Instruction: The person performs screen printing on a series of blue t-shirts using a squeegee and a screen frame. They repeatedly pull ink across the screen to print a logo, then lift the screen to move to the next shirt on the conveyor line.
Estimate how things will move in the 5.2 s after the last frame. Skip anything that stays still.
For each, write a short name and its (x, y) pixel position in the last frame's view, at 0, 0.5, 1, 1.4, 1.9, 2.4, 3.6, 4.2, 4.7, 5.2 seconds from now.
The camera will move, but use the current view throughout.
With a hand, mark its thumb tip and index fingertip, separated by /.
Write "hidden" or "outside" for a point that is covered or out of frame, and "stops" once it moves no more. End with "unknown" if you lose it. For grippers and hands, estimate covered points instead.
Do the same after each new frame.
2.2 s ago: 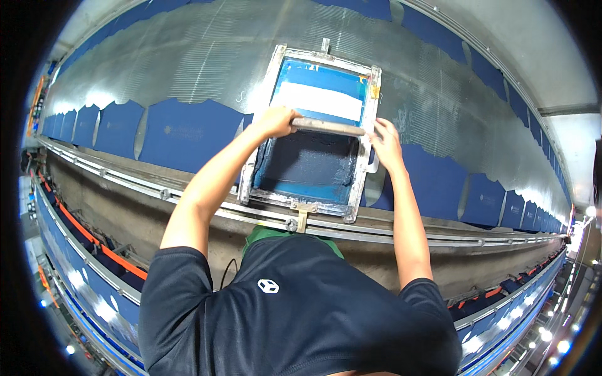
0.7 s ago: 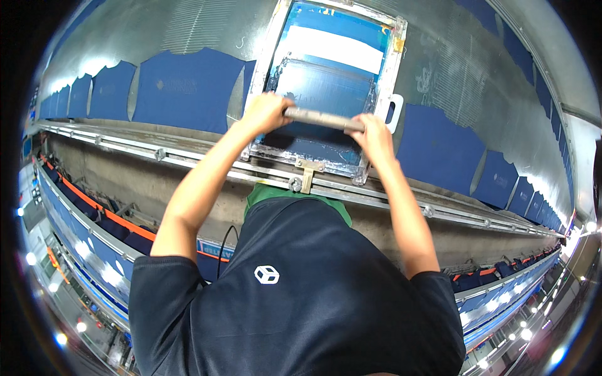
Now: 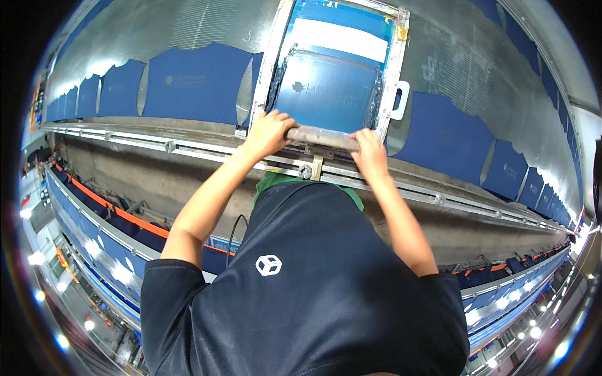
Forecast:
wooden-handled squeegee: (322, 138) (319, 115) (337, 71) (318, 135) (198, 116) (194, 73) (194, 49) (196, 44) (182, 116) (190, 99)
metal screen printing frame with blue mesh: (331, 73) (331, 73) (329, 69) (327, 66) (203, 56) (207, 61) (192, 61) stops
left hand: (291, 139)/(294, 126) (317, 115)/(308, 98) (318, 74)/(324, 62) (292, 143)/(307, 128) (175, 124)/(181, 110) (168, 79)/(179, 69) (175, 59)/(179, 48) (179, 50)/(181, 41) (166, 122)/(170, 111) (183, 96)/(188, 82)
right hand: (354, 153)/(354, 138) (340, 112)/(351, 105) (395, 81)/(398, 74) (409, 68)/(405, 65) (267, 45)/(266, 45) (258, 62)/(269, 47) (211, 50)/(223, 40) (213, 48)/(223, 37) (205, 126)/(200, 112) (199, 94)/(218, 78)

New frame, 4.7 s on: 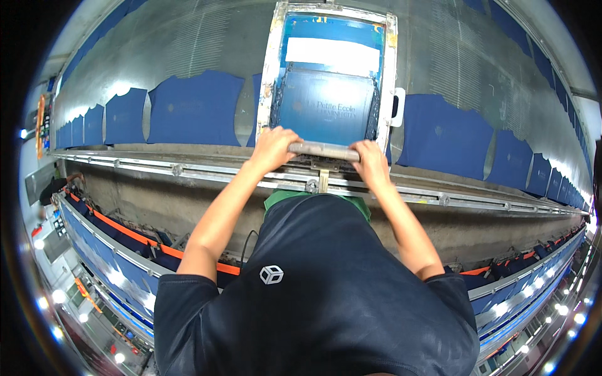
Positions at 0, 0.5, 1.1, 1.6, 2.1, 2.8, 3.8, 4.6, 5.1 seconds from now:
wooden-handled squeegee: (322, 150) (322, 130) (330, 103) (242, 138) (202, 130) (200, 74) (193, 79) (193, 95) (185, 137)
metal screen printing frame with blue mesh: (328, 83) (328, 83) (328, 84) (239, 82) (197, 87) stops
left hand: (293, 155)/(299, 142) (319, 126)/(310, 109) (304, 107)/(319, 94) (224, 151)/(227, 135) (192, 139)/(185, 125) (184, 84)/(186, 74) (175, 87)/(174, 77) (176, 101)/(179, 92) (174, 141)/(172, 130)
right hand: (355, 163)/(354, 148) (343, 127)/(352, 110) (394, 84)/(394, 79) (317, 66)/(316, 63) (250, 71)/(255, 68) (221, 78)/(225, 67) (210, 82)/(218, 75) (213, 99)/(215, 90) (201, 143)/(204, 132)

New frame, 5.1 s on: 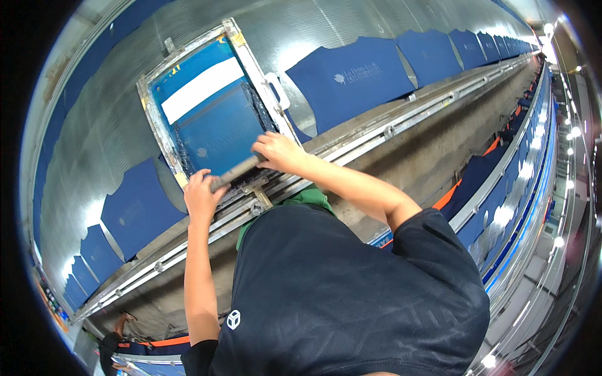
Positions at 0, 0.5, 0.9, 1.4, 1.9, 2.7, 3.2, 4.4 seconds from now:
wooden-handled squeegee: (237, 172) (221, 140) (217, 117) (212, 195) (154, 231) (133, 191) (161, 242) (150, 215)
metal screen printing frame with blue mesh: (216, 115) (216, 115) (218, 115) (186, 130) (129, 187) (136, 188) stops
left hand: (223, 187)/(215, 176) (217, 146)/(198, 146) (202, 137)/(207, 117) (211, 216)/(203, 194) (149, 251)/(144, 236) (127, 207)/(126, 194) (156, 263)/(156, 247) (141, 229)/(139, 222)
right hand: (260, 166)/(259, 152) (231, 114)/(233, 106) (267, 74)/(268, 68) (226, 83)/(226, 83) (154, 148)/(158, 143) (147, 178)/(143, 171) (184, 238)/(171, 234) (165, 207)/(159, 200)

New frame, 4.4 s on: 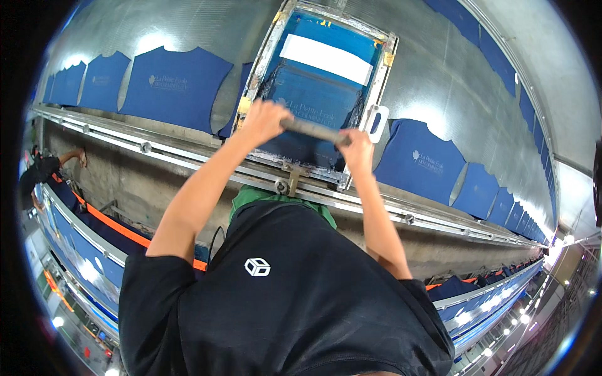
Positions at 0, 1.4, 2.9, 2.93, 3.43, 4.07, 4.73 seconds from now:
wooden-handled squeegee: (313, 131) (322, 132) (331, 87) (331, 85) (296, 152) (321, 102) (312, 114)
left hand: (280, 127)/(288, 120) (299, 135)/(310, 129) (300, 80)/(310, 71) (299, 78)/(309, 70) (260, 147)/(277, 137) (290, 99)/(293, 87) (283, 106)/(289, 98)
right hand: (339, 144)/(342, 135) (395, 95)/(393, 91) (356, 105)/(367, 96) (354, 104)/(364, 94) (323, 173)/(324, 157) (339, 122)/(351, 114) (333, 131)/(342, 124)

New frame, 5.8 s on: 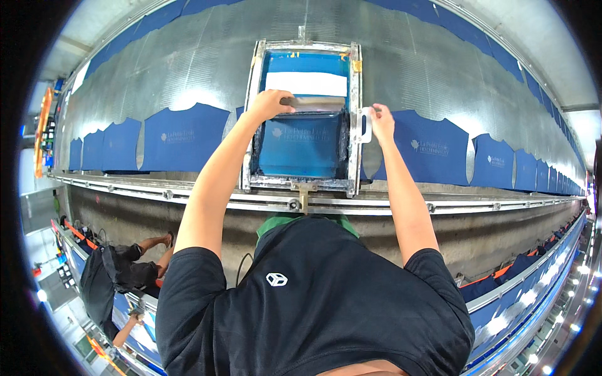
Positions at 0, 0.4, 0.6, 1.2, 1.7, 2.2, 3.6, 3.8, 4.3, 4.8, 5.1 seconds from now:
wooden-handled squeegee: (309, 104) (304, 147) (278, 175) (183, 171) (189, 107) (181, 165) (188, 132) (181, 170) (190, 153) (186, 112) (181, 151)
metal screen printing frame with blue mesh: (304, 115) (302, 115) (275, 110) (180, 119) stops
left hand: (293, 112)/(291, 98) (280, 158)/(292, 143) (256, 188)/(268, 171) (164, 177)/(171, 164) (173, 113)/(181, 103) (164, 169)/(171, 159) (172, 137)/(174, 128) (165, 173)/(168, 164) (184, 160)/(181, 147) (175, 118)/(177, 107) (168, 162)/(173, 148)
right hand: (368, 109)/(374, 105) (366, 95)/(366, 95) (350, 89)/(350, 88) (232, 102)/(237, 100) (199, 109)/(210, 95) (205, 175)/(199, 159) (207, 137)/(208, 127) (203, 176)/(198, 163) (194, 156)/(207, 144) (238, 107)/(243, 104) (236, 95)/(238, 95)

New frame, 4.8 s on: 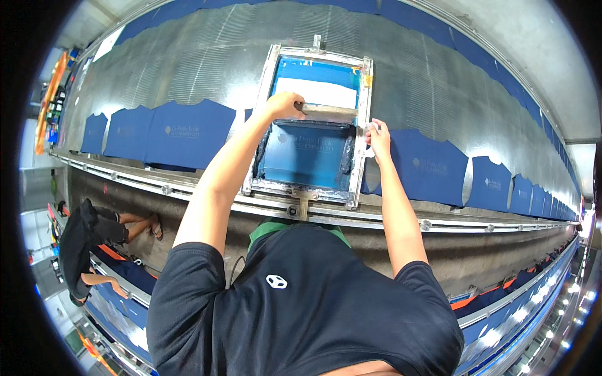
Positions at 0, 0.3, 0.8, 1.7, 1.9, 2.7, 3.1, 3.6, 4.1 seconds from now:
wooden-handled squeegee: (320, 114) (314, 158) (208, 162) (198, 99) (198, 118) (198, 104) (195, 118) (185, 161) (192, 144)
metal screen printing frame with blue mesh: (311, 122) (313, 123) (209, 109) (200, 112) stops
left hand: (303, 116)/(305, 104) (288, 166)/(301, 152) (188, 168)/(191, 156) (182, 104)/(188, 95) (179, 122)/(187, 114) (180, 114)/(185, 103) (177, 123)/(181, 113) (168, 162)/(173, 154) (185, 147)/(185, 136)
right hand: (372, 125)/(373, 122) (380, 114)/(379, 114) (274, 99)/(274, 99) (213, 105)/(222, 92) (218, 123)/(219, 113) (216, 111)/(226, 98) (212, 125)/(219, 113) (208, 168)/(203, 157) (198, 147)/(215, 139)

